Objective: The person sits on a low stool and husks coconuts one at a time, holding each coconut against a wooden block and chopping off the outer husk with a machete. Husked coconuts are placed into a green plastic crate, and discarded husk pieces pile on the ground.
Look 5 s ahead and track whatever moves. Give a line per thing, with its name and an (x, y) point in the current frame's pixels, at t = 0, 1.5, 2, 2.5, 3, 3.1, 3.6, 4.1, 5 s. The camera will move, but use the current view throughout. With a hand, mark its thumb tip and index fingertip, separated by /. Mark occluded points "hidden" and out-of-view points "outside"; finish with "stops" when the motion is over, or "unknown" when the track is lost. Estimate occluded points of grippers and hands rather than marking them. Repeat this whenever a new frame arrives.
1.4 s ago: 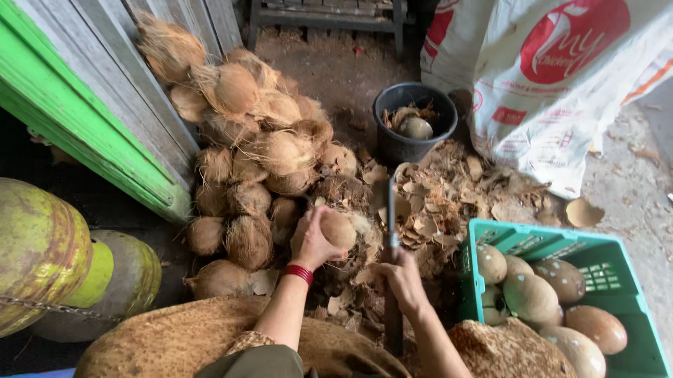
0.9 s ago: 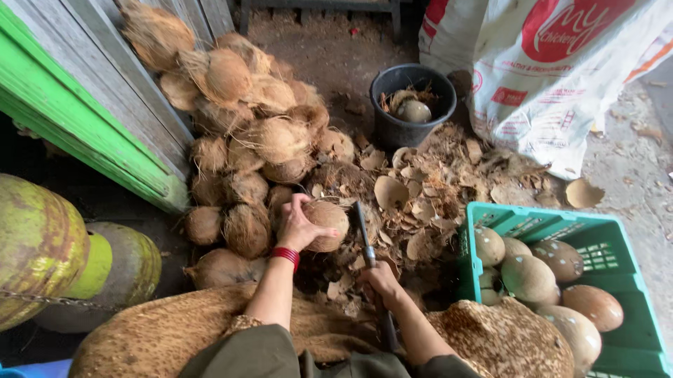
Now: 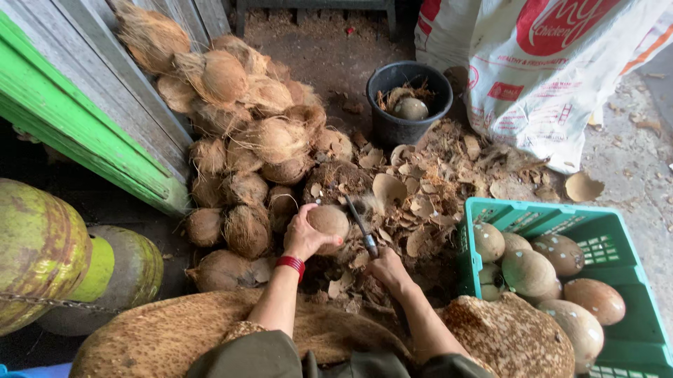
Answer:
machete: (370, 244) (379, 236) (379, 234) (354, 250) (363, 245) (371, 234) (381, 227) (359, 243) (359, 246)
brown coconut: (327, 226) (325, 220) (328, 218) (327, 213) stops
left hand: (347, 242)/(319, 201) (333, 246)/(310, 199) (338, 239)/(320, 190) (344, 240)/(317, 192) (337, 242)/(325, 192) (336, 243)/(324, 191) (340, 243)/(327, 190) stops
right hand: (368, 266)/(372, 264) (374, 262)/(379, 259) (356, 257)/(367, 261) (347, 274)/(350, 262) (352, 271)/(360, 268) (357, 267)/(367, 266) (364, 260)/(373, 262) (352, 267)/(357, 264) (355, 264)/(357, 264)

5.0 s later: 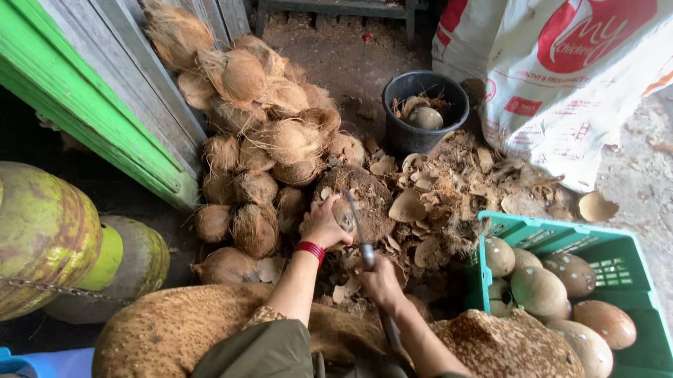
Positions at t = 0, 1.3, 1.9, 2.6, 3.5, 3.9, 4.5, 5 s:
machete: (367, 252) (374, 248) (361, 252) (366, 255) (368, 259) (377, 250) (366, 257) (380, 241)

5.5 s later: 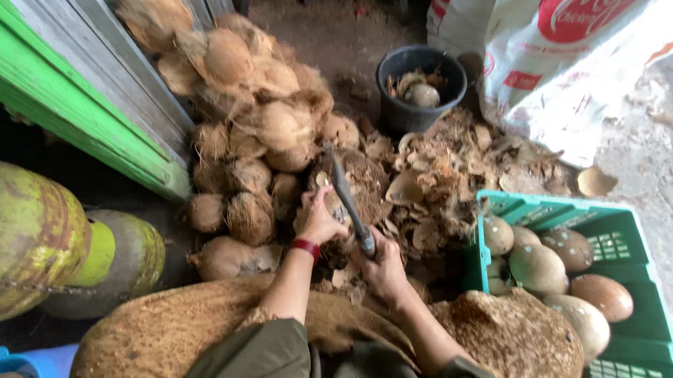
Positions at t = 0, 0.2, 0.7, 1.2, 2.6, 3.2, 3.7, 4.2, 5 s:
machete: (365, 237) (363, 239) (368, 242) (362, 242) (377, 224) (361, 239) (374, 234) (379, 238) (378, 241)
left hand: (350, 233)/(331, 185) (345, 237)/(331, 189) (345, 235)/(331, 189) (340, 237)/(328, 188) (341, 232)/(332, 185) (342, 234)/(330, 185) (337, 239)/(329, 185) (346, 235)/(329, 187) (348, 229)/(331, 182)
right hand: (360, 259)/(361, 255) (359, 261)/(361, 256) (363, 263)/(361, 261) (357, 260)/(359, 258) (364, 250)/(372, 243) (352, 259)/(357, 252) (359, 256)/(364, 256) stops

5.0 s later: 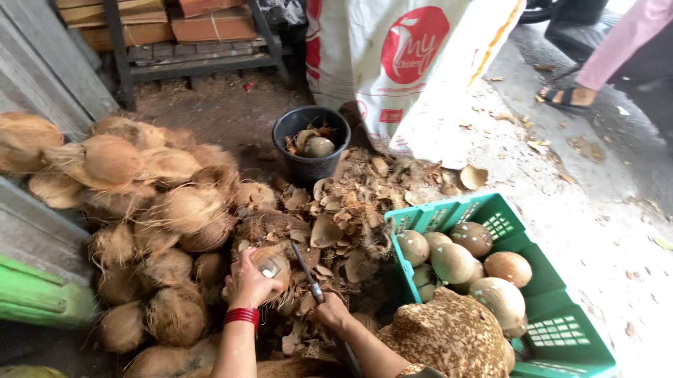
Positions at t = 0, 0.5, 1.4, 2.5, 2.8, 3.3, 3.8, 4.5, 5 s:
machete: (316, 289) (310, 275) (288, 287) (315, 276) (297, 283) (304, 276) (310, 284) (312, 283) (302, 275)
brown coconut: (268, 272) (272, 272) (261, 278) (263, 271) (265, 273) (270, 274) (250, 283) (257, 273) (272, 272)
left hand: (282, 287)/(254, 247) (284, 288)/(254, 249) (272, 299)/(245, 253) (274, 296)/(250, 251) (274, 299)/(255, 251) (280, 300)/(260, 255) (272, 302)/(236, 266) (273, 279)/(229, 274) (290, 293)/(256, 255)
right hand: (309, 311)/(310, 307) (299, 289)/(299, 289) (287, 319)/(292, 312) (306, 301)/(307, 298) (294, 302)/(295, 293) (293, 307)/(301, 306) (305, 313)/(309, 307) (309, 313)/(312, 310) (306, 303)/(308, 295)

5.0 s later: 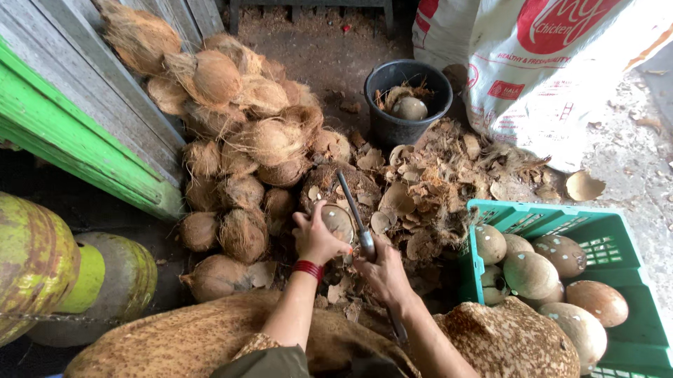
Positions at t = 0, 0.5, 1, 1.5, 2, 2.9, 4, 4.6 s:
machete: (365, 237) (371, 243) (378, 253) (376, 245) (377, 251) (376, 246) (346, 236) (357, 250)
brown coconut: (332, 225) (337, 224) (315, 226) (303, 233) (324, 215) (389, 85) stops
left hand: (347, 251)/(323, 204) (354, 245)/(331, 204) (335, 242)/(304, 203) (299, 231)/(304, 221) (311, 214)/(317, 209) (299, 206)/(276, 206) (291, 282)/(284, 269) (233, 258)/(228, 289)
right hand: (362, 265)/(366, 258) (365, 271)/(369, 268) (371, 277)/(375, 278) (377, 267)/(377, 269) (381, 271)/(380, 271) (379, 272)/(378, 269) (347, 255)/(352, 254) (354, 270)/(361, 267)

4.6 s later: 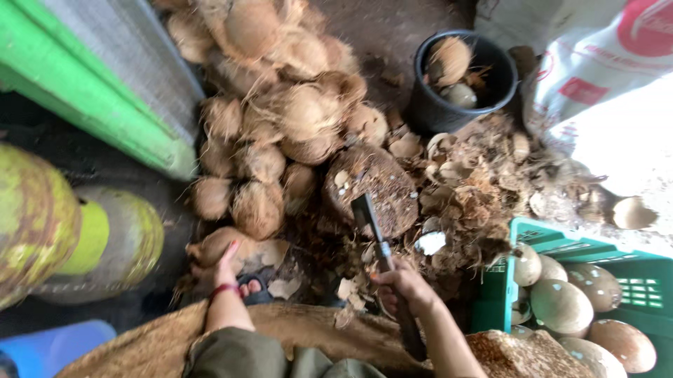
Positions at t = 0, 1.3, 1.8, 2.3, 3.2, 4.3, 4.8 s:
machete: (383, 251) (411, 214) (420, 232) (407, 247) (402, 251) (412, 255) (395, 259)
brown coconut: (224, 250) (341, 203) (356, 209) (363, 207) (360, 216) (345, 223) (355, 215)
left hand: (246, 233)/(236, 261) (353, 232)/(324, 172) (365, 243)/(350, 176) (367, 240)/(359, 174) (364, 239)/(375, 188) (367, 236)/(342, 190) (368, 242)/(366, 194)
right hand: (376, 273)/(384, 270) (390, 229)/(395, 235) (400, 269)/(404, 271) (391, 282)/(401, 281) (381, 278)/(391, 274) (389, 271)/(392, 273) (376, 275)/(384, 278)

